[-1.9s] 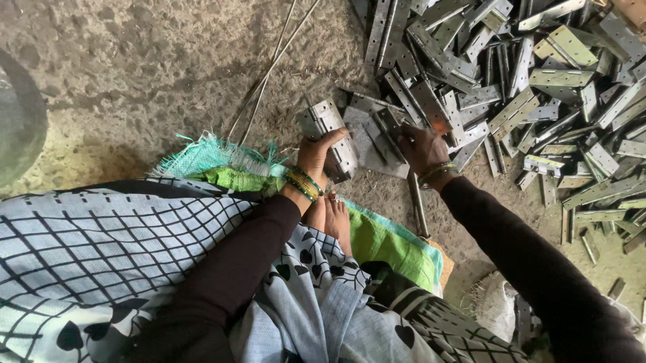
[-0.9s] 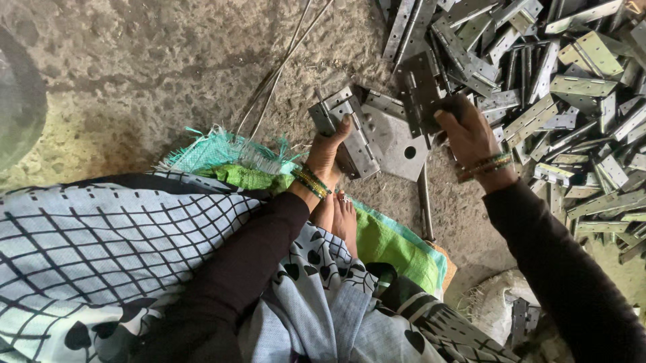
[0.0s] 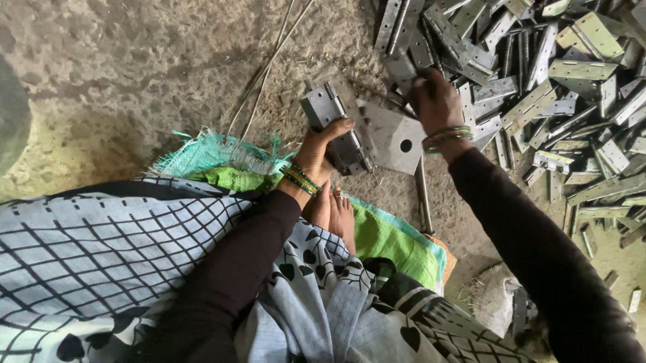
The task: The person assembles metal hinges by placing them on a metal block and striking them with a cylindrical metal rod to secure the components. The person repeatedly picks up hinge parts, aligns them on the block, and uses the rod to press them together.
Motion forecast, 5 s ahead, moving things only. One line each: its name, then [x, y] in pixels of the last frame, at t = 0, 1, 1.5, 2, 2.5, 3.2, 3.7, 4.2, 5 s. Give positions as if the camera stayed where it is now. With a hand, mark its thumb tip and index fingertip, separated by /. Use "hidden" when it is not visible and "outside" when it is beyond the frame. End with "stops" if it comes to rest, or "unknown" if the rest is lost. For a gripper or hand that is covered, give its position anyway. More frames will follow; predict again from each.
cylindrical metal rod: [424, 197] [424, 197] [424, 197] [424, 197] hidden hidden [447, 185] [418, 155] [597, 180]
stack of metal hinges: [336, 126] [341, 125] [341, 126] [338, 127] [360, 128] [397, 149] stops
metal hinge: [406, 79] [409, 132] [415, 111] [414, 116] hidden hidden hidden hidden hidden
left hand: [347, 127]/[345, 118] [349, 128]/[347, 118] [350, 130]/[348, 120] [351, 129]/[349, 121] [379, 146]/[370, 116] [402, 173]/[404, 122] [396, 174]/[403, 127] [392, 169]/[400, 126] [392, 168]/[401, 132]
right hand: [417, 79]/[416, 72] [425, 126]/[400, 146] [435, 109]/[414, 126] [421, 124]/[416, 131] [378, 190]/[388, 146] [399, 186]/[409, 159] [439, 190]/[440, 193] [428, 189]/[421, 188] [487, 217]/[461, 206]

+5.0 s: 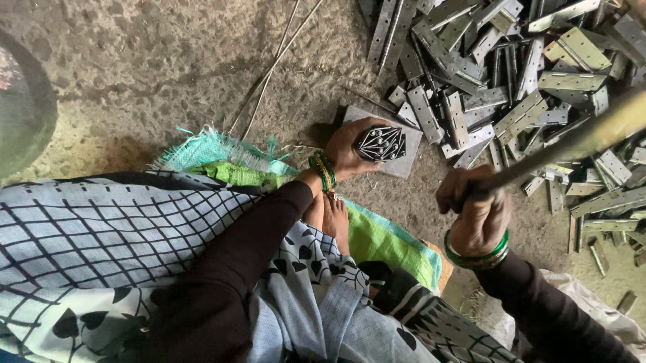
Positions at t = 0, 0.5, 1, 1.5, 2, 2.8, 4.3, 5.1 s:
cylindrical metal rod: [555, 149] [452, 148] [416, 128] [412, 135] [439, 171] [431, 185] stops
stack of metal hinges: [381, 143] [379, 141] [379, 142] [380, 139] [356, 117] hidden hidden hidden
stack of metal hinges: hidden hidden hidden hidden hidden hidden [391, 149] [358, 129]
left hand: [381, 163]/[387, 129] [379, 162]/[384, 125] [380, 164]/[387, 125] [380, 164]/[387, 125] [363, 122]/[355, 104] outside [358, 148]/[361, 146] [345, 123]/[351, 124]
right hand: [465, 196]/[442, 189] [431, 182]/[417, 191] [437, 168]/[426, 184] [424, 179]/[416, 190] [445, 198]/[446, 213] [434, 117]/[450, 91] [410, 148]/[400, 163] [411, 97]/[414, 103]

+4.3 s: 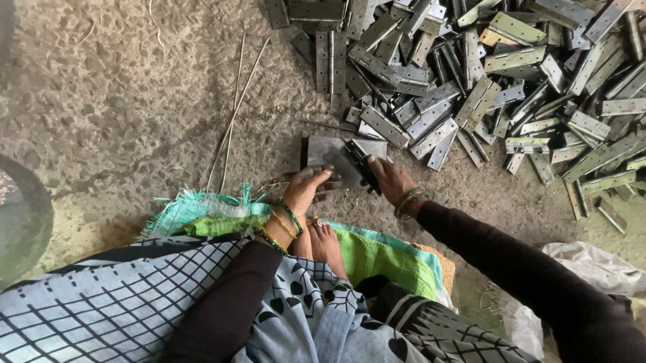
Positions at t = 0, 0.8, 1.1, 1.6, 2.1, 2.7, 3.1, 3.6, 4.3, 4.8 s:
stack of metal hinges: [359, 163] [316, 156] [302, 165] [310, 167] [309, 174] [297, 153] [301, 153] [312, 154] [315, 162] [325, 163]
metal hinge: hidden hidden [362, 62] [370, 96] [349, 146] hidden hidden hidden hidden hidden
left hand: [326, 171]/[330, 168] [301, 154]/[311, 153] [293, 150]/[301, 145] [301, 149]/[323, 143] [314, 159]/[322, 157] [302, 151]/[303, 148] [305, 142]/[309, 141] [321, 154]/[322, 148] [323, 159]/[325, 151] [320, 153]/[328, 149]
right hand: [374, 159]/[373, 174] [363, 114]/[369, 118] [377, 80]/[373, 64] [393, 129]/[389, 132] [359, 159]/[364, 166] [315, 68]/[334, 50] [339, 75]/[346, 66] [398, 105]/[382, 97] [378, 128]/[375, 115] [407, 127]/[408, 120]

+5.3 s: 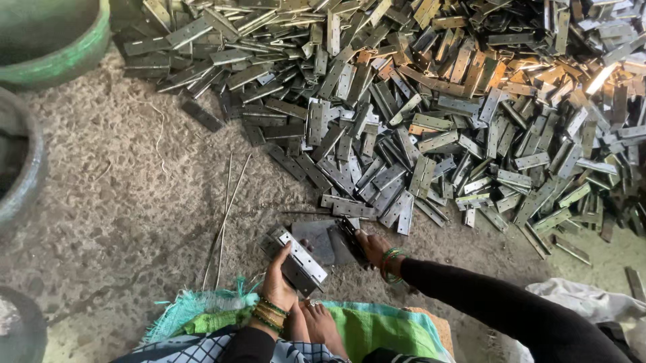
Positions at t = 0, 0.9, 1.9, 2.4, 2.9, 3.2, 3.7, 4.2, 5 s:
stack of metal hinges: [297, 259] [281, 272] [278, 268] [284, 272] [288, 271] [275, 270] [284, 264] stops
metal hinge: hidden hidden [344, 211] [332, 238] [299, 243] hidden hidden hidden hidden
metal hinge: [422, 176] [422, 176] [422, 176] [422, 176] [422, 176] [422, 176] [411, 168] [317, 245] hidden
left hand: [284, 247]/[292, 243] [283, 269]/[287, 261] [281, 260]/[286, 257] [283, 263]/[287, 260] [277, 264]/[285, 258] [279, 263]/[282, 255] [285, 259]/[285, 248] [276, 265]/[291, 255] [274, 260]/[285, 257]
right hand: [354, 232]/[356, 248] [354, 219]/[347, 203] [349, 215]/[353, 214] [340, 251]/[342, 250] [313, 260]/[321, 262] [323, 255]/[318, 242] [406, 182]/[417, 179] [323, 251]/[321, 242] [355, 212]/[358, 207]

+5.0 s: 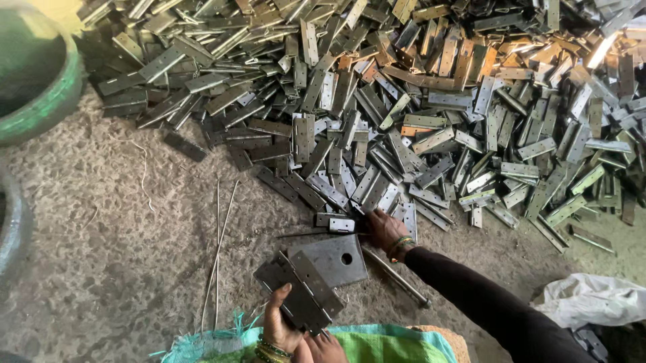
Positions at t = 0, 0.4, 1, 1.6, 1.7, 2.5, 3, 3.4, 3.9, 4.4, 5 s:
cylindrical metal rod: [396, 277] [396, 277] [396, 277] [396, 277] [396, 277] [396, 277] [374, 211] [331, 215] [344, 242] [307, 280] [328, 247]
stack of metal hinges: [299, 289] [295, 292] [295, 296] [300, 273] [322, 275] [316, 273] [315, 274] [309, 275] [313, 274] [314, 269] [313, 274]
metal hinge: [337, 222] [342, 228] [345, 250] hidden hidden hidden hidden hidden hidden hidden hidden
left hand: [285, 288]/[297, 282] [280, 290]/[291, 284] [285, 293]/[296, 286] [316, 290]/[305, 264] [333, 293]/[319, 264] [328, 284]/[320, 257] [326, 283]/[315, 258] stops
right hand: [365, 225]/[368, 219] [356, 245]/[344, 228] [346, 263]/[347, 253] [334, 284]/[328, 246] [340, 285]/[330, 253] [384, 281]/[388, 277] [359, 253]/[360, 253] [361, 269]/[356, 270] [351, 284]/[347, 288] [341, 296]/[349, 298] [361, 271]/[363, 277]

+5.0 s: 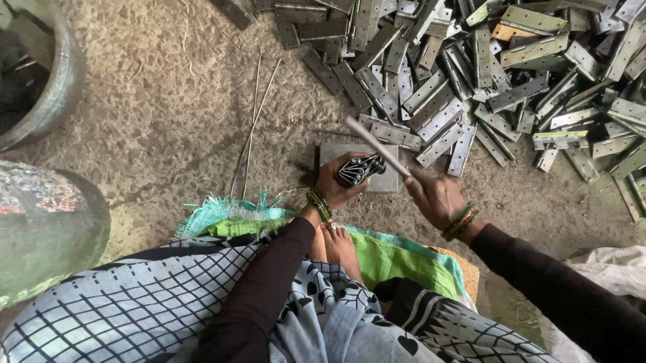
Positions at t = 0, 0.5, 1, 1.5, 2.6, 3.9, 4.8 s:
cylindrical metal rod: [382, 149] [435, 178] [447, 208] [447, 208] [447, 208] hidden hidden
stack of metal hinges: [360, 169] [348, 159] hidden hidden hidden hidden hidden
stack of metal hinges: hidden [472, 148] [472, 148] [475, 145] [351, 176] [334, 186] [316, 184]
metal hinge: hidden [447, 147] [447, 147] [447, 147] [447, 147] [396, 166] hidden
left hand: [368, 182]/[366, 156] [341, 160]/[344, 153] unknown
right hand: [412, 179]/[410, 187] [457, 204]/[463, 206] [473, 168]/[486, 160] [462, 166]/[488, 156] [379, 190]/[375, 188] [408, 170]/[407, 167] [355, 155]/[352, 150]

